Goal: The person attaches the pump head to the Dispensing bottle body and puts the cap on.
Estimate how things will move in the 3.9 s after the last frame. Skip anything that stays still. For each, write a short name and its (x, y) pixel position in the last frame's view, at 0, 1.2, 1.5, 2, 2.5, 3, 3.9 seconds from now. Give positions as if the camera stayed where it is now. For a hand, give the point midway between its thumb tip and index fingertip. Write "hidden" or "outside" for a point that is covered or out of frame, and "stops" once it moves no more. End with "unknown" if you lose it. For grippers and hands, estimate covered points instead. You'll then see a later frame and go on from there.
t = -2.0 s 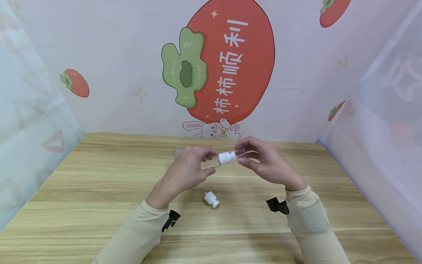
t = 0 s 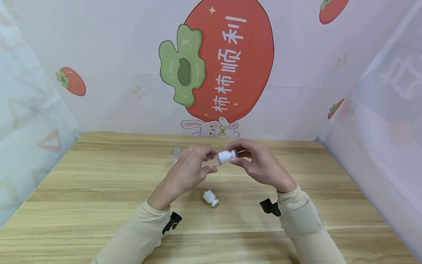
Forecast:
clear bottle with white pump: (217, 159) (211, 156) (200, 147) (170, 131) (157, 133) (150, 143) (147, 147)
clear plastic cap: (230, 155) (223, 151) (210, 139) (177, 118) (158, 121) (147, 131) (144, 137)
left hand: (215, 165) (206, 162) (195, 152) (170, 134) (155, 135) (148, 143) (143, 147)
right hand: (226, 158) (228, 151) (227, 153) (218, 170) (213, 181) (210, 187) (209, 190)

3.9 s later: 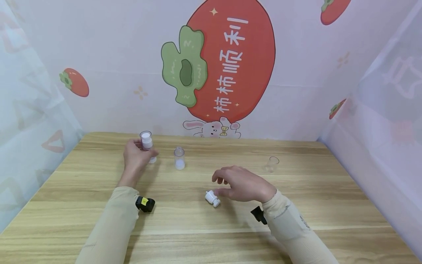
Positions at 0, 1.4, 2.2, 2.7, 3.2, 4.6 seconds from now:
clear bottle body: (179, 158) (179, 158) (180, 158) (180, 153) (180, 145) (183, 147)
white pump head: (212, 198) (212, 198) (212, 197) (211, 197) (210, 197) (214, 180)
left hand: (145, 147) (178, 146) (177, 155) (178, 149) (179, 143) (181, 149)
right hand: (211, 190) (210, 193) (208, 197) (209, 202) (208, 202) (211, 184)

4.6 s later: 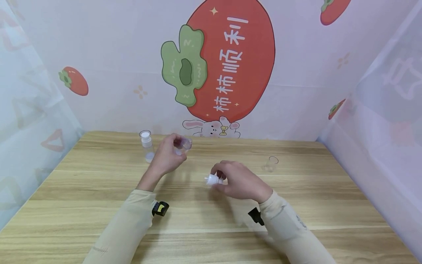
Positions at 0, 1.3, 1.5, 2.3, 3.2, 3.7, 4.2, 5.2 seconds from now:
clear bottle body: (183, 146) (192, 152) (193, 153) (197, 157) (202, 160) (205, 161) stops
white pump head: (214, 180) (228, 159) (230, 156) (231, 152) (231, 151) (228, 154) (227, 155) (224, 157)
left hand: (180, 149) (190, 154) (191, 156) (196, 160) (201, 163) (203, 165) (205, 165) (207, 166)
right hand: (210, 184) (222, 162) (224, 158) (226, 155) (226, 154) (223, 156) (221, 157) (218, 160)

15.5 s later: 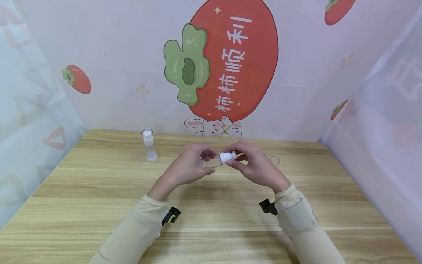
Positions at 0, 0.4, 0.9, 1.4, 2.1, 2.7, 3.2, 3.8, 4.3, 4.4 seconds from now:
white pump head: (228, 157) (228, 156) (228, 156) (227, 154) (227, 155) (228, 154) (229, 155) (227, 155) (222, 151) (222, 151)
left hand: (213, 165) (212, 163) (211, 162) (213, 163) (213, 164) (212, 163) (211, 160) (209, 160) (206, 156) (206, 156)
right hand: (222, 160) (222, 160) (221, 158) (224, 157) (222, 159) (222, 158) (221, 158) (225, 156) (242, 149) (246, 148)

